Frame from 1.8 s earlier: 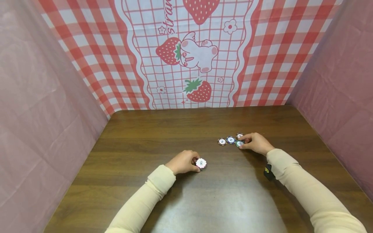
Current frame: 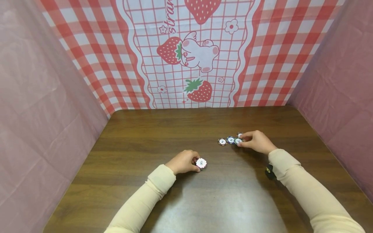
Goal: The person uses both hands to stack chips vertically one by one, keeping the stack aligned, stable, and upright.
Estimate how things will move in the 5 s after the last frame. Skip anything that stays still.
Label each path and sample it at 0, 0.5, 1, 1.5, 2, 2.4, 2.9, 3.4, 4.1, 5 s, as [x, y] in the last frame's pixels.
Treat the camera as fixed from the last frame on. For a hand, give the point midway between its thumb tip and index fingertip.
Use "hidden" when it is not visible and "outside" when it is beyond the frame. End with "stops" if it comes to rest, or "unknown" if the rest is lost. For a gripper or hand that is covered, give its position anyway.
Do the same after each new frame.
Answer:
green poker chip: [238, 141] [232, 139] [222, 139] [210, 146] [204, 156] [202, 161] stops
right hand: [241, 141] [236, 139] [226, 141] [214, 147] [207, 157] [206, 161] [204, 162] [204, 163] [212, 147] [239, 128]

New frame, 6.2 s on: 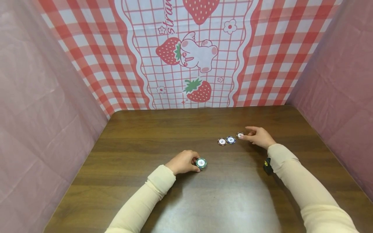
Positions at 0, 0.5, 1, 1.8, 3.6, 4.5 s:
brown poker chip: [240, 136] [240, 136] [240, 136] [240, 136] [232, 132] [209, 147]
right hand: [246, 132] [245, 135] [244, 136] [243, 136] [235, 133] [213, 149]

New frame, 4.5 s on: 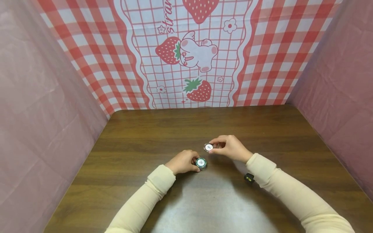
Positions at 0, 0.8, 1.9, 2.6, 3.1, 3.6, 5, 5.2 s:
brown poker chip: [209, 147] [202, 158] [201, 161] stops
right hand: [213, 148] [205, 159] [204, 161] [204, 162] [205, 160] [215, 142] [237, 137] [236, 138]

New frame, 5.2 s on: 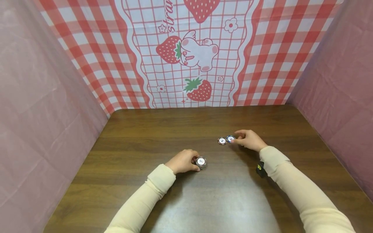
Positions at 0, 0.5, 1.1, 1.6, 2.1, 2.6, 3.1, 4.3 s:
blue poker chip: [231, 138] [231, 138] [231, 139] [231, 138] [231, 139] [232, 140] [230, 135] [210, 143]
right hand: [236, 137] [235, 140] [234, 140] [234, 139] [234, 140] [235, 141] [233, 136] [214, 143]

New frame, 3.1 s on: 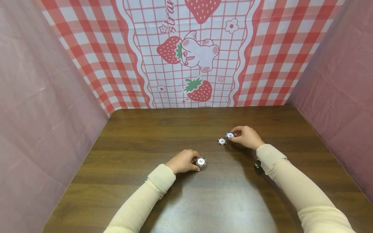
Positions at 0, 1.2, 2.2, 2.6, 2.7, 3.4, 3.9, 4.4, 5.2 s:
blue poker chip: [230, 135] [210, 143] [202, 155] [201, 158] stops
right hand: [233, 136] [214, 143] [205, 156] [204, 158] [204, 159] [204, 160] [204, 161] [204, 160] [211, 147]

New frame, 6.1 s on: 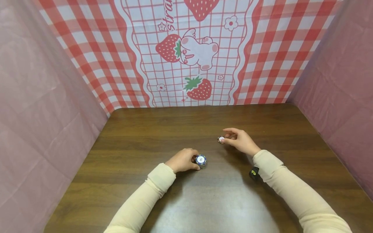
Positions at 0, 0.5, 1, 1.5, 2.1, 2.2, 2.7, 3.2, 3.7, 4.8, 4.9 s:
brown poker chip: [221, 139] [221, 139] [221, 139] [221, 139] [221, 139] [221, 139] [222, 140] [222, 140] [222, 137] [212, 136] [210, 138]
right hand: [226, 136] [226, 137] [224, 138] [224, 139] [224, 139] [224, 140] [224, 141] [224, 141] [224, 138] [215, 137] [213, 138]

